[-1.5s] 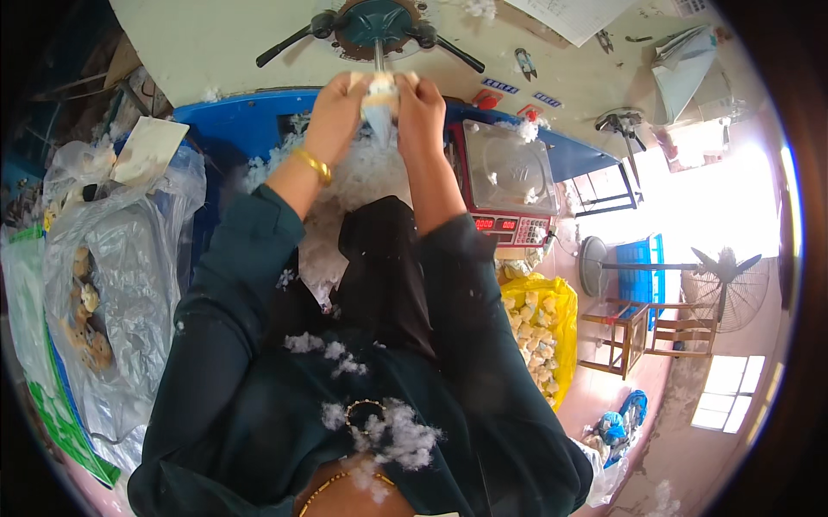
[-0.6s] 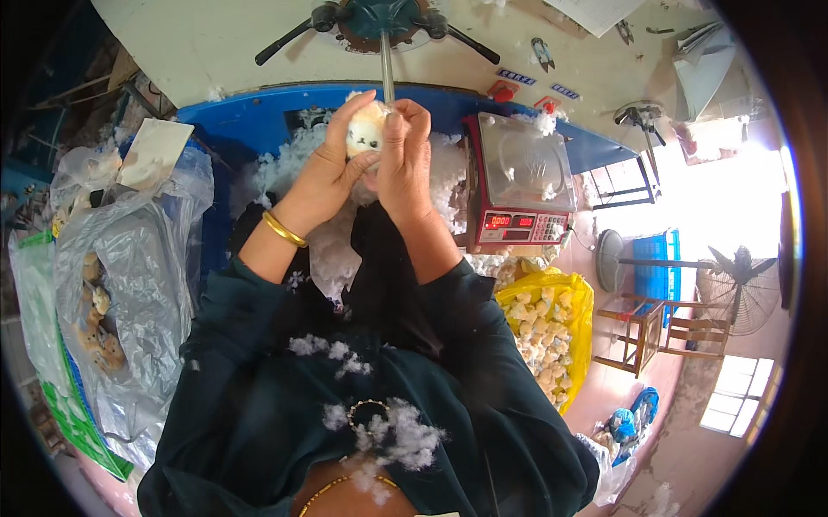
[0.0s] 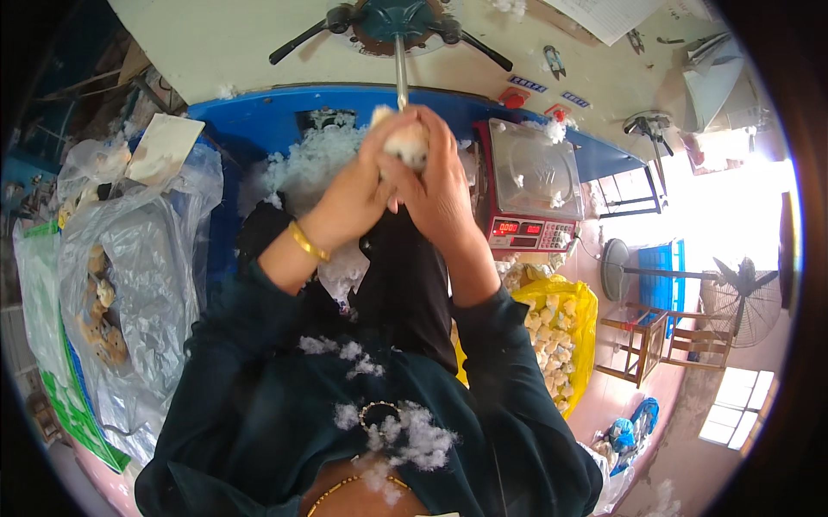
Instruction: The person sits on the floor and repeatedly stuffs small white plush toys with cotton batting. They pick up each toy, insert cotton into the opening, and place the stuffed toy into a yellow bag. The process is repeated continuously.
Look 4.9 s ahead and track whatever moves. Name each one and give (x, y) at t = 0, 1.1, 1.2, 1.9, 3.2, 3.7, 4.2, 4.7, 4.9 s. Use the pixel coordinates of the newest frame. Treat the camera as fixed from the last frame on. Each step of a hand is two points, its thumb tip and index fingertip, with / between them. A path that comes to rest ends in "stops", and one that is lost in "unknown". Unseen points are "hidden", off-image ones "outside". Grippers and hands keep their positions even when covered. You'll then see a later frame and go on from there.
small cream plush toy: hidden hidden hidden (329, 219) (396, 126) (384, 143) (384, 132) (440, 166) hidden
left hand: (402, 167)/(405, 110) (118, 290)/(111, 295) (116, 288)/(110, 293) (309, 206)/(308, 199) (421, 148)/(404, 92) (396, 171)/(391, 110) (380, 171)/(371, 109) (115, 328)/(112, 329) (123, 333)/(123, 340)
right hand: (381, 156)/(415, 105) (526, 262)/(530, 248) (504, 250)/(509, 235) (345, 219)/(342, 206) (411, 91)/(408, 100) (424, 115)/(414, 121) (375, 147)/(402, 102) (428, 183)/(446, 141) (530, 252)/(538, 231)

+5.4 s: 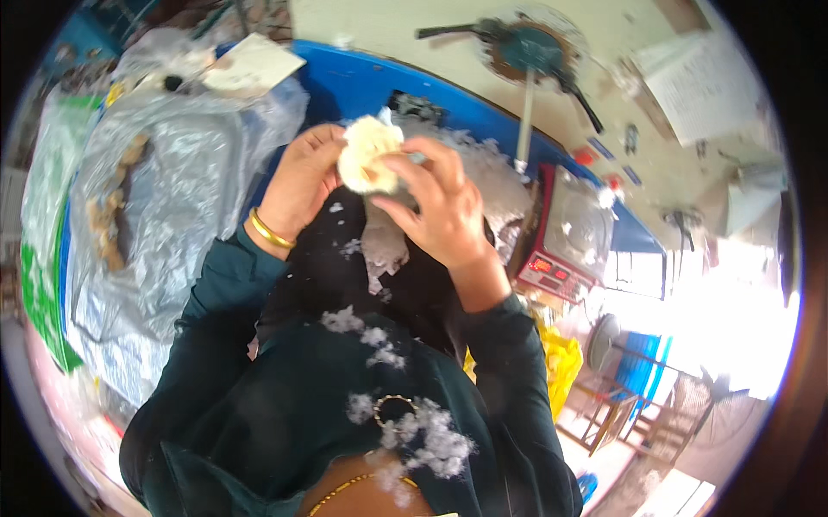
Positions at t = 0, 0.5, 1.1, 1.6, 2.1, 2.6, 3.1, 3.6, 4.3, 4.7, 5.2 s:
small cream plush toy: (369, 155) (504, 189) (508, 141) (514, 142) (500, 147) (506, 156) (520, 173) hidden hidden hidden hidden
small cream plush toy: hidden hidden hidden hidden hidden hidden hidden hidden (197, 138) (434, 184) (470, 213)
small cream plush toy: hidden hidden hidden hidden hidden hidden hidden hidden (178, 162) (368, 163) (436, 203)
left hand: (335, 138)/(346, 136) (483, 164)/(478, 174) (497, 113)/(502, 124) (529, 162)/(526, 114) (508, 177)/(518, 117) (497, 175)/(519, 128) (237, 144)/(229, 131) (124, 240)/(106, 234) (182, 158)/(189, 141) (385, 167)/(399, 139) (463, 211)/(459, 192)
right hand: (396, 202)/(399, 167) (520, 177)/(516, 175) (524, 132)/(520, 138) (526, 130)/(524, 138) (533, 142)/(525, 140) (488, 161)/(526, 132) (510, 169)/(539, 155) (558, 316)/(569, 304) (447, 216)/(440, 205) (444, 174)/(437, 179) (478, 208)/(477, 202)

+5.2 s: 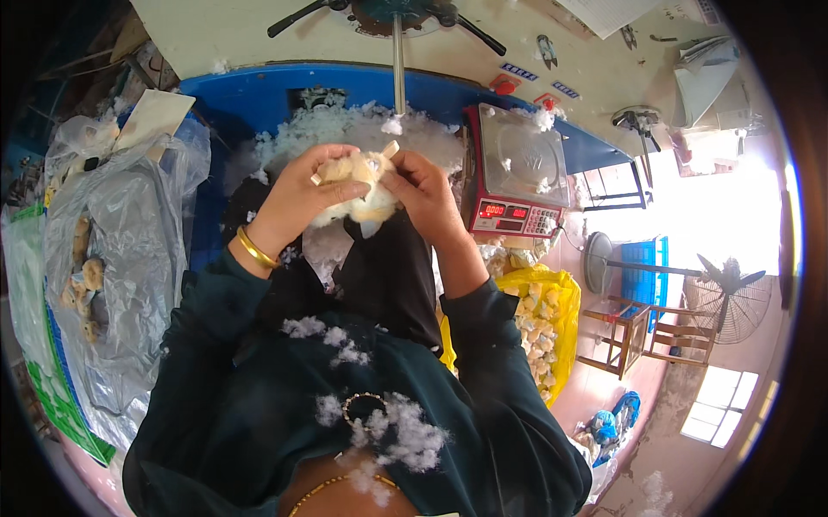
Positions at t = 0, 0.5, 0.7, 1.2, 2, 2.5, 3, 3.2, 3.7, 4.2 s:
small cream plush toy: (371, 185) (370, 179) (376, 180) (397, 124) (395, 101) (388, 109) (371, 108) (399, 81) (395, 153) (524, 172)
small cream plush toy: (330, 189) (332, 190) (334, 193) (360, 138) hidden hidden (351, 176) (383, 160) (369, 213) (310, 202)
left hand: (359, 187)/(353, 168) (347, 179)/(353, 154) (347, 177)/(357, 153) (374, 109)/(379, 98) (402, 113)/(407, 73) (390, 125)/(397, 77) (366, 132)/(367, 89) (395, 119)/(396, 75) (381, 176)/(384, 121) (302, 213)/(321, 174)
right hand: (378, 177)/(378, 171) (388, 183)/(392, 169) (425, 158)/(421, 148) (417, 102)/(415, 123) (406, 79)/(404, 87) (409, 80)/(400, 77) (347, 117)/(393, 77) (376, 99)/(408, 67) (378, 160)/(409, 121) (540, 166)/(560, 169)

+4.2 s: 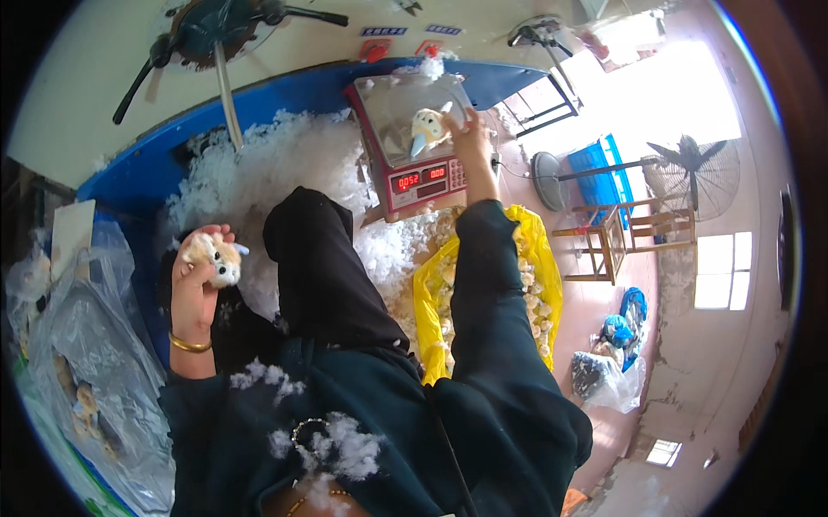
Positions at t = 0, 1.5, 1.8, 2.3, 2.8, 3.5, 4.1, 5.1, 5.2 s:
small cream plush toy: (215, 258) (241, 230) (255, 221) (234, 89) (259, 130) (268, 136) (287, 121) hidden hidden
left hand: (212, 273)/(214, 227) (237, 225)/(233, 208) (246, 223)/(241, 203) (219, 73)/(226, 80) (281, 149)/(255, 95) (288, 164)/(261, 107) (288, 173)/(261, 111) (93, 419)/(83, 419) (87, 410)/(75, 408)
right hand: (443, 117)/(468, 110) (257, 252)/(268, 224) (257, 199)/(269, 194) (241, 55)/(248, 75) (269, 91)/(269, 101) (276, 119)/(275, 100) (281, 132)/(297, 91) (388, 201)/(386, 190) (364, 200)/(360, 187)

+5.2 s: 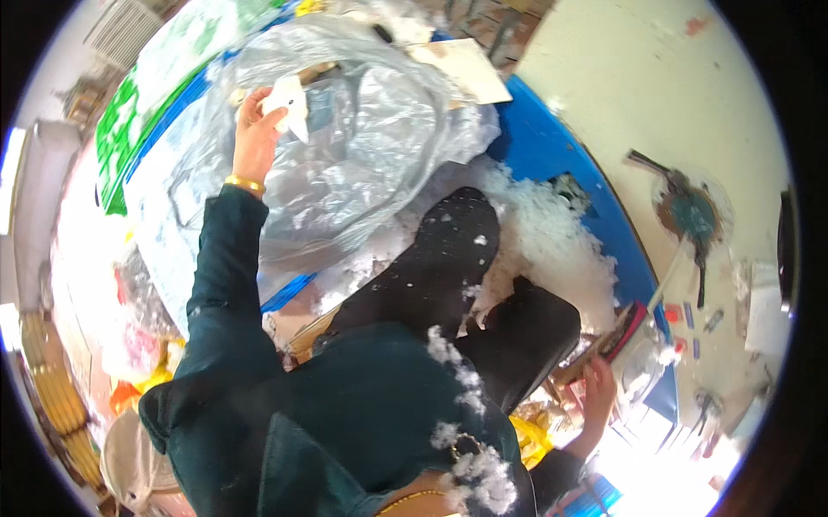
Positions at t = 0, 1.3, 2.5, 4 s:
small cream plush toy: (286, 103) (653, 258) (638, 303) hidden
clear plastic bag: (339, 140) (339, 140) (339, 140) (319, 158)
left hand: (282, 111)/(274, 90) (658, 248)/(650, 239) (621, 316)/(657, 282) (275, 199)/(266, 196)
right hand: (588, 369)/(593, 360) (667, 256)/(659, 259) (628, 297)/(664, 290) (568, 415)/(569, 413)

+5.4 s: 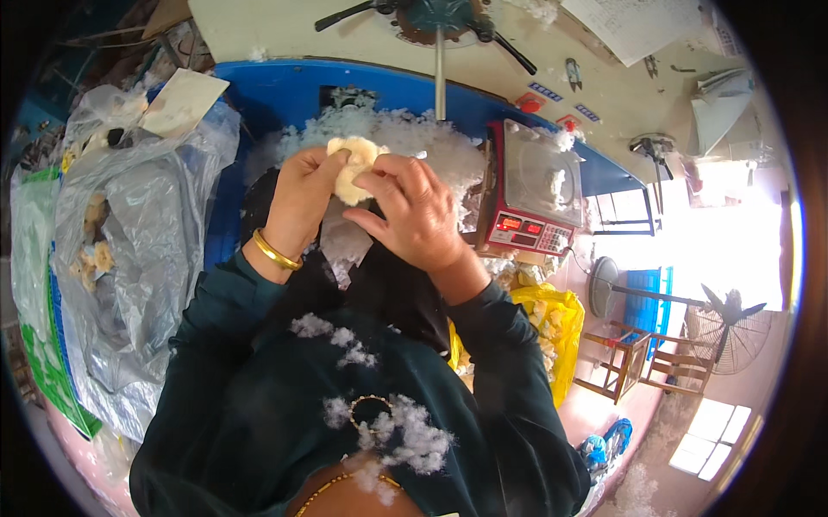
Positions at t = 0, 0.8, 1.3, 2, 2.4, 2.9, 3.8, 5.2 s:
small cream plush toy: (352, 168) (425, 84) (439, 101) (453, 119) (440, 89) (455, 135) hidden hidden
small cream plush toy: hidden hidden hidden hidden hidden (92, 266) (181, 176) (456, 112)
left hand: (343, 155)/(356, 164) (417, 58)/(423, 68) (458, 127)/(455, 82) (453, 148)/(458, 91) (444, 125)/(446, 69) (420, 169)/(435, 115) (197, 172)/(208, 170) (463, 142)/(461, 89)
right hand: (357, 214)/(365, 179) (443, 56)/(438, 65) (455, 88)/(452, 91) (485, 95)/(458, 95) (417, 84)/(443, 74) (451, 139)/(472, 107) (314, 196)/(295, 158) (466, 91)/(454, 99)

